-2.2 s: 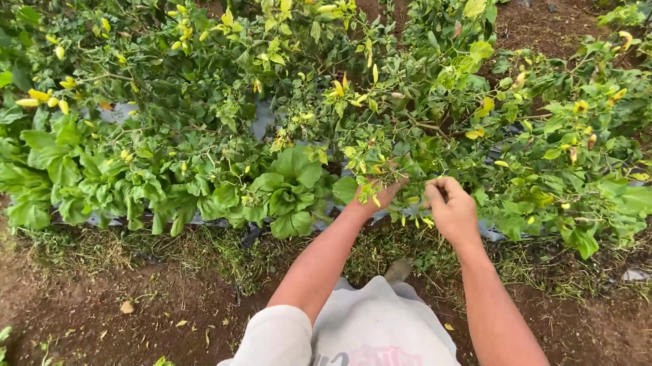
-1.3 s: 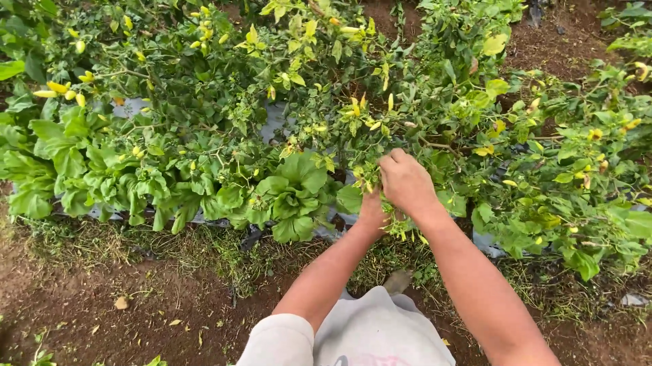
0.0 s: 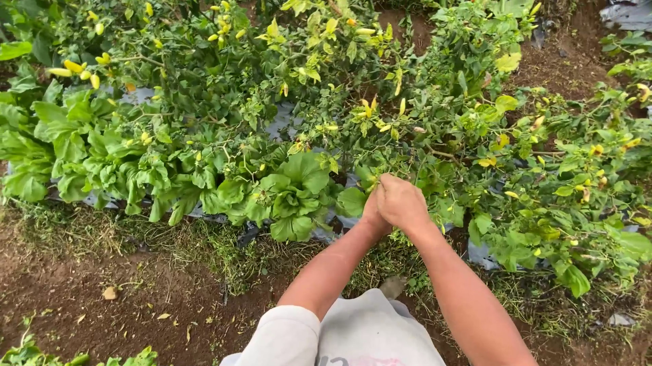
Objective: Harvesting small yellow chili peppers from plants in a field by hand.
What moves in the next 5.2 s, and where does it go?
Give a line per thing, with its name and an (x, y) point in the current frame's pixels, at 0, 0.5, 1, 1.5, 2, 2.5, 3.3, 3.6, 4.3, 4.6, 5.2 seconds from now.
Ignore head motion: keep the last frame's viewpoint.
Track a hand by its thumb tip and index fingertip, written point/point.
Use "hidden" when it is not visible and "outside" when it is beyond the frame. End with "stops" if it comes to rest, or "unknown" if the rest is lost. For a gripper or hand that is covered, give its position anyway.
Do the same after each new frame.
chili branch with small pale peppers: (371, 179) hidden hidden hidden hidden (318, 132) (353, 143) (365, 145) (346, 166) (347, 174) (345, 175)
left hand: (412, 218)/(405, 210) (399, 210)/(386, 211) (253, 209)/(266, 210) (267, 194)/(268, 194) (268, 188)/(260, 184) (292, 119)/(306, 121) (343, 137)/(343, 146) (352, 149)/(352, 156) (331, 164)/(326, 167) (327, 175)/(326, 172) (343, 189)/(345, 191)
right hand: (378, 188)/(384, 193) (376, 180)/(375, 177) (296, 201)/(291, 192) (275, 202)/(276, 204) (283, 208)/(278, 207) (320, 132)/(322, 128) (339, 174)/(343, 170) (351, 156)/(357, 156) (334, 207)/(346, 205) (317, 223)/(315, 225) (346, 194)/(348, 190)

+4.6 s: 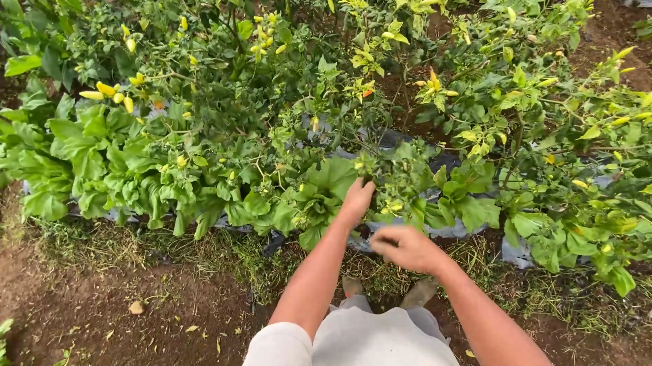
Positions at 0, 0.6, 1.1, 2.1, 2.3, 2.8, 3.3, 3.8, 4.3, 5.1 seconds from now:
chili branch with small pale peppers: (392, 183) (393, 185) (404, 200) (382, 226) (374, 223) (370, 226) (376, 240) (373, 237) (368, 237) (363, 233)
left hand: (372, 186)/(368, 181) (389, 199)/(390, 201) (392, 207)/(396, 210) (380, 227)/(375, 223) (366, 228)/(365, 222) (360, 227)/(357, 217) (367, 224)/(367, 211) (370, 240)/(365, 230) (362, 235)/(358, 241) (358, 236)/(357, 234)
right hand: (376, 243)/(371, 244) (398, 207)/(398, 202) (425, 198)/(427, 196) (326, 151)/(327, 132) (320, 135)/(317, 127) (325, 177)/(327, 181) (341, 197)/(345, 207) (302, 156)/(306, 156) (286, 145)/(297, 136) (307, 149)/(292, 146)

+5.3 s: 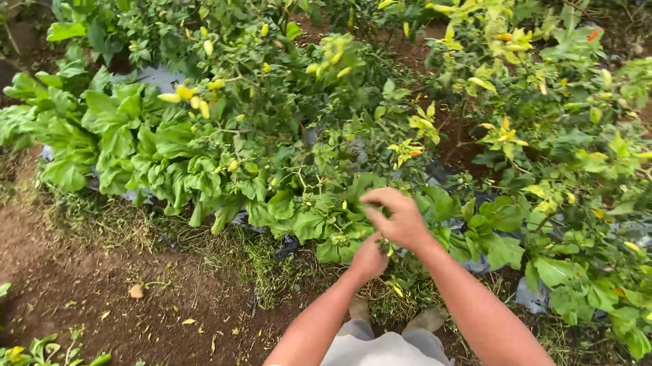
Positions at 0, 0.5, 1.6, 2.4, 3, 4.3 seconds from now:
chili branch with small pale peppers: (395, 256) (407, 226) hidden hidden hidden hidden
chili branch with yellow-orange peppers: (503, 134) (496, 140) (503, 240) (508, 234) (510, 239) (498, 244)
left hand: (392, 249)/(392, 239) (400, 236)/(397, 236) (492, 228)/(483, 235) (492, 224)/(485, 216) (511, 208)/(509, 197) (524, 219)/(516, 203)
right hand: (369, 209)/(359, 201) (503, 150)/(502, 140) (519, 242)/(509, 234) (522, 237)/(514, 226) (515, 242)/(508, 232) (494, 245)/(489, 235)

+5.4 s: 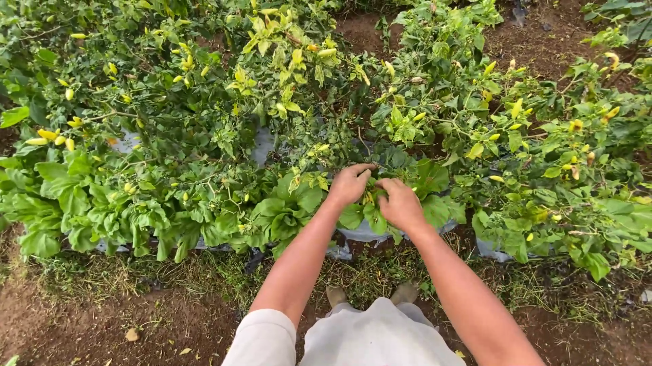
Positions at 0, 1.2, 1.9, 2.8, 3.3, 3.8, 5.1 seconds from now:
leafy chili branch with yellow peppers: (576, 129) (576, 129) (576, 129) (576, 129) (549, 135) (516, 185) (512, 202)
left hand: (367, 172)/(375, 166) (360, 174)/(366, 169) (361, 177)/(365, 171) (384, 187)/(380, 172) (435, 198)/(433, 189) (537, 199)/(493, 222) (517, 225)/(493, 222)
right hand: (379, 195)/(374, 184) (403, 187)/(407, 174) (407, 203)/(398, 196) (593, 209)/(593, 202) (556, 159)/(555, 156) (520, 206)/(512, 206) (506, 232)/(498, 229)

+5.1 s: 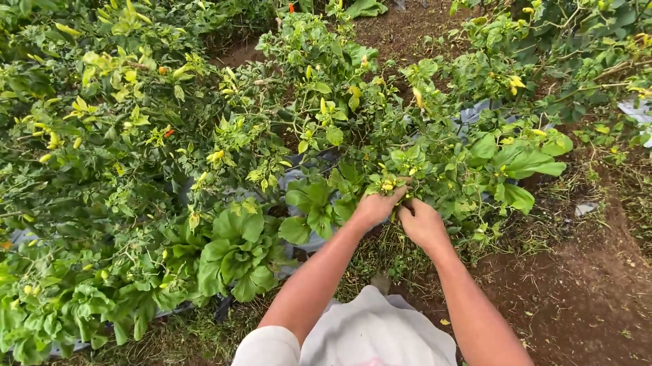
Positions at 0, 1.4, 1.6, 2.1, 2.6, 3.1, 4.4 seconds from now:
leafy chili branch with yellow peppers: (392, 181) (383, 184) (381, 184) (395, 204) (400, 207) (399, 209) (396, 202)
left hand: (406, 200)/(395, 201) (399, 184)/(386, 206) (390, 208)/(390, 199) (397, 208)/(406, 197) (387, 221)/(409, 199) (383, 224)/(404, 193) (396, 207)/(398, 203)
right hand: (402, 208)/(401, 206) (408, 216)/(397, 215) (414, 214)/(398, 209) (412, 193)/(406, 204) (417, 200)/(410, 203) (422, 206)/(408, 199) (410, 213)/(411, 207)

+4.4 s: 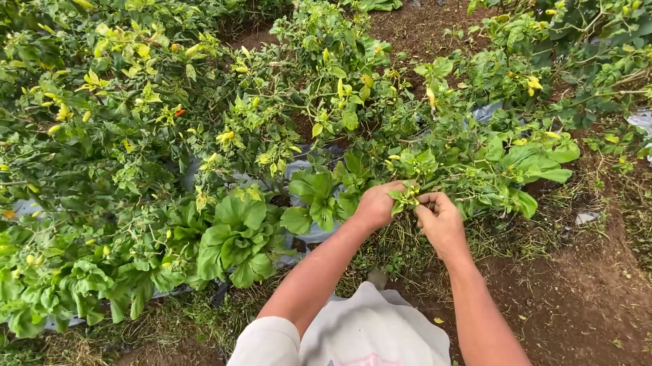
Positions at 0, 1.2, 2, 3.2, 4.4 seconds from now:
handful of yellow chili peppers: hidden (384, 196) (368, 211) (391, 192) hidden
leafy chili branch with yellow peppers: (405, 195) (424, 207) (440, 210) (427, 211) (401, 209)
left hand: (403, 201)/(406, 197) (420, 212)/(426, 196) (429, 217)/(437, 208) (415, 231)/(425, 204) (390, 215)/(406, 192)
right hand: (420, 207)/(421, 202) (390, 217)/(384, 213) (361, 188)/(358, 184) (404, 168)/(403, 165) (402, 206)/(398, 205)

